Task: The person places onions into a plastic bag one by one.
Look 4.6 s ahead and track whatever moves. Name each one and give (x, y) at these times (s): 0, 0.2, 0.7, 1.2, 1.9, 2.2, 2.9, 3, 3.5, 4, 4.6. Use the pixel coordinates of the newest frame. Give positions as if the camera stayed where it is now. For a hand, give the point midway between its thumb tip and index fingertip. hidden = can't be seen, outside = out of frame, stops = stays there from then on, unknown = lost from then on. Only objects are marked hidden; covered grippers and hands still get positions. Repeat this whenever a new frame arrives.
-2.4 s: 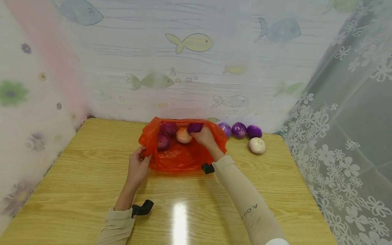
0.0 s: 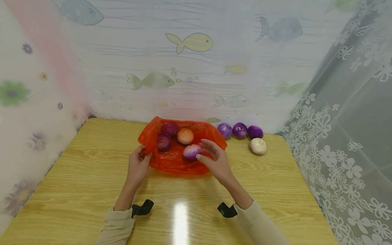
white onion: (258, 146) (258, 146) (258, 146) (258, 146) (259, 146) (258, 146) (258, 146) (259, 146) (260, 147) (258, 151) (248, 157)
right hand: (198, 148) (209, 153) (242, 156) (262, 151) (261, 147) (258, 146) (258, 145) (258, 145) (258, 146) (256, 151) (247, 157)

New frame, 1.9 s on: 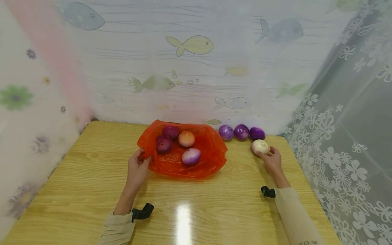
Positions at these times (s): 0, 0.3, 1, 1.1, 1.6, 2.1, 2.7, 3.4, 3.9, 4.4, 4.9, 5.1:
white onion: (260, 148) (260, 148) (260, 148) (260, 148) (262, 149) (260, 153) (249, 158) (232, 165) (205, 166) (187, 149) (187, 137) (192, 135)
right hand: (263, 149) (260, 147) (260, 146) (260, 146) (260, 148) (258, 153) (249, 159) (231, 166) (205, 166) (187, 149) (186, 136) (190, 135)

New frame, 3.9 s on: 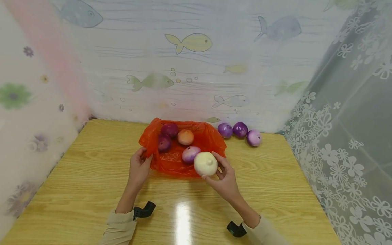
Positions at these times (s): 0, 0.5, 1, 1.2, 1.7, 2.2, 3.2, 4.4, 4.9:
white onion: (205, 164) (186, 148) (186, 135) (191, 133) (197, 134) (199, 135) (198, 141) (201, 144) (201, 144)
right hand: (205, 164) (186, 147) (185, 134) (189, 133) (194, 134) (198, 136) (194, 136) (238, 156) (253, 150)

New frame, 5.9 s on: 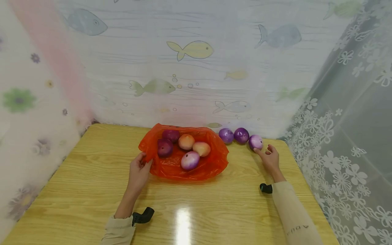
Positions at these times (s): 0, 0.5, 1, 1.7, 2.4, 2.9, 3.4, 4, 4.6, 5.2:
purple and white onion: (255, 143) (256, 143) (256, 143) (256, 143) (252, 148) (243, 156) (215, 168) (188, 164) (175, 158) (171, 155)
right hand: (261, 146) (257, 144) (255, 143) (254, 144) (252, 147) (243, 157) (215, 169) (188, 164) (175, 157) (170, 155)

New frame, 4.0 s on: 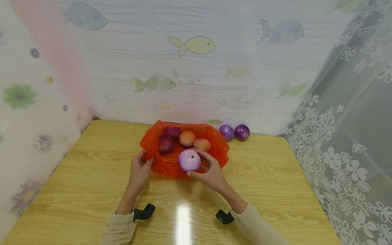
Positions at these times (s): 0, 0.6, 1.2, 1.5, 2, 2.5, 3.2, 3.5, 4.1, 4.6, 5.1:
purple and white onion: (189, 161) (176, 154) (172, 152) (171, 155) (172, 153) (172, 153) (176, 153) stops
right hand: (189, 161) (176, 153) (171, 151) (171, 154) (171, 152) (171, 150) (187, 148) (208, 148) (240, 150) (244, 145) (246, 137)

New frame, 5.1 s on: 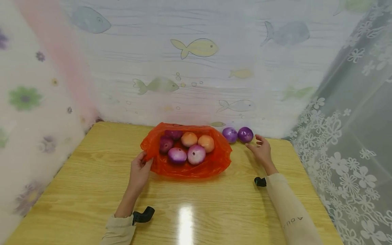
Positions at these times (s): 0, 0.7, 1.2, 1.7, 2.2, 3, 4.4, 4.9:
dark purple onion: (246, 135) (245, 134) (245, 135) (248, 138) (248, 141) (242, 146) (199, 162) (190, 156)
right hand: (249, 139) (245, 136) (245, 136) (247, 139) (248, 141) (242, 147) (200, 162) (191, 155)

